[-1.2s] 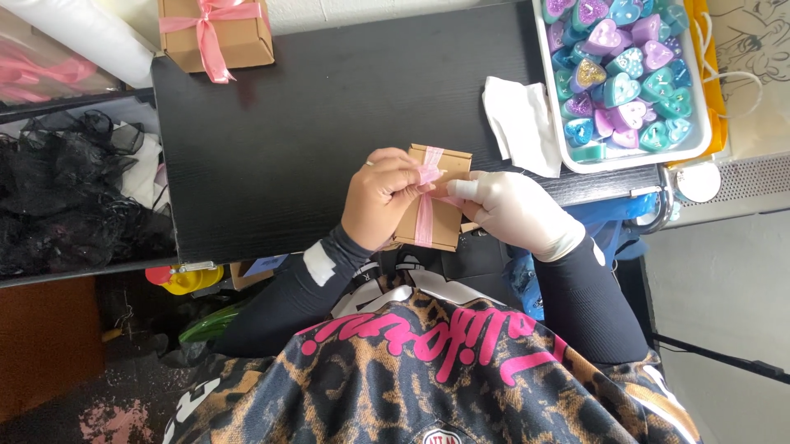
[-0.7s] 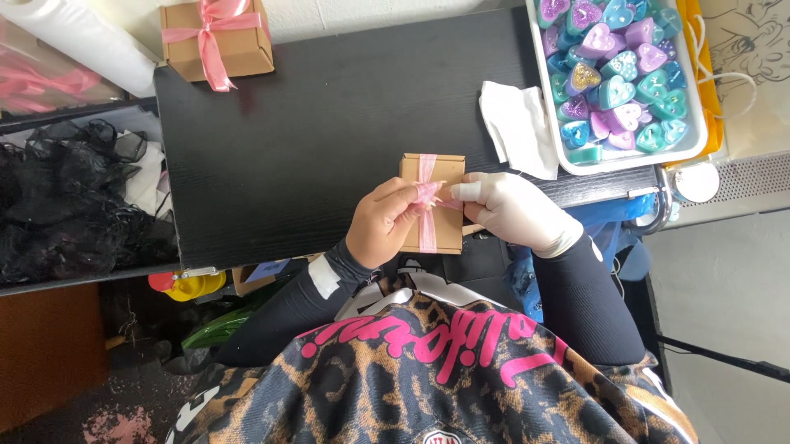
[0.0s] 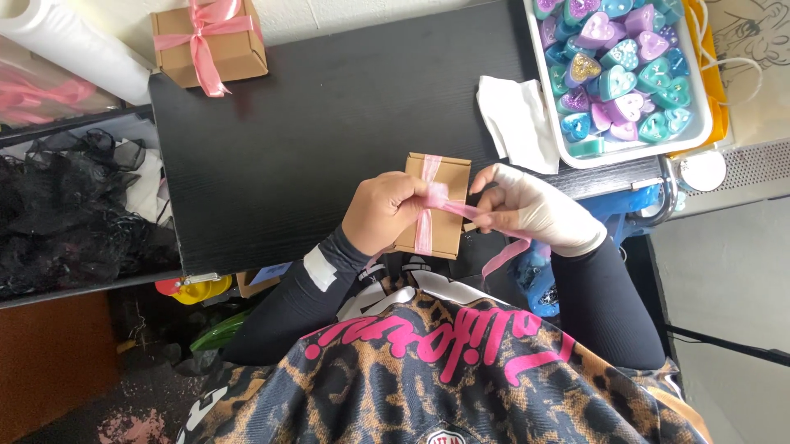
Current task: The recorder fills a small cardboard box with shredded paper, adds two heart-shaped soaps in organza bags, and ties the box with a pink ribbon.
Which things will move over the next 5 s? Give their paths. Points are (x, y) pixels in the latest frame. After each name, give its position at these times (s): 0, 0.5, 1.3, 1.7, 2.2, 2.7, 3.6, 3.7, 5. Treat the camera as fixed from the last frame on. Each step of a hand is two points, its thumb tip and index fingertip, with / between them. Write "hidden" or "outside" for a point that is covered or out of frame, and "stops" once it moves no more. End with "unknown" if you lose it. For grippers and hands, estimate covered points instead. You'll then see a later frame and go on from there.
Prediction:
small cardboard box: (432, 206) (435, 208) (432, 212) (430, 219) (421, 220) (413, 221) (417, 230) (418, 231) (433, 226)
pink ribbon: (437, 199) (444, 200) (429, 204) (435, 206) (431, 209) (409, 213) (412, 226) (415, 227) (427, 226)
left hand: (426, 203)/(432, 192) (441, 210)/(412, 126) (426, 201)/(439, 194) (432, 204)/(441, 193) (426, 212)/(418, 174) (389, 209)/(385, 178) (387, 222)/(378, 201) (384, 222)/(371, 199) (393, 223)/(390, 202)
right hand: (481, 216)/(473, 192) (470, 154)/(485, 132) (453, 202)/(481, 183) (432, 205)/(463, 182) (437, 201)/(449, 205) (442, 211)/(457, 213) (446, 215)/(458, 222) (453, 213)/(463, 223) (460, 238)/(478, 213)

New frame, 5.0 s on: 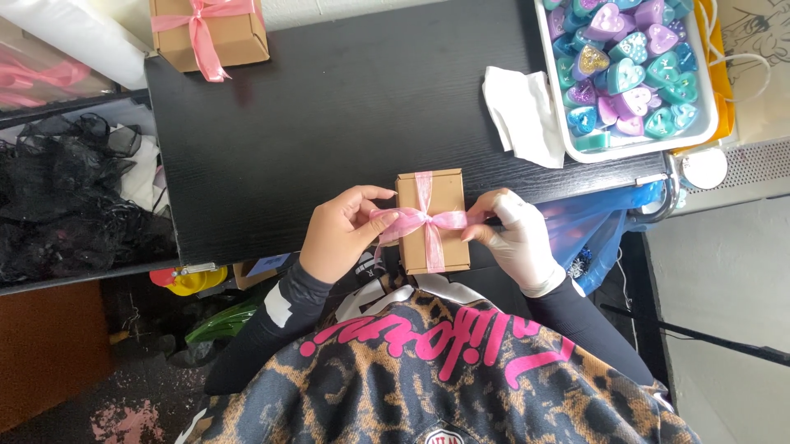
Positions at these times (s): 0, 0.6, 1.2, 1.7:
right hand: (461, 233)/(478, 207) (479, 217)/(478, 194) (479, 210)/(479, 194) (466, 227)/(468, 184)

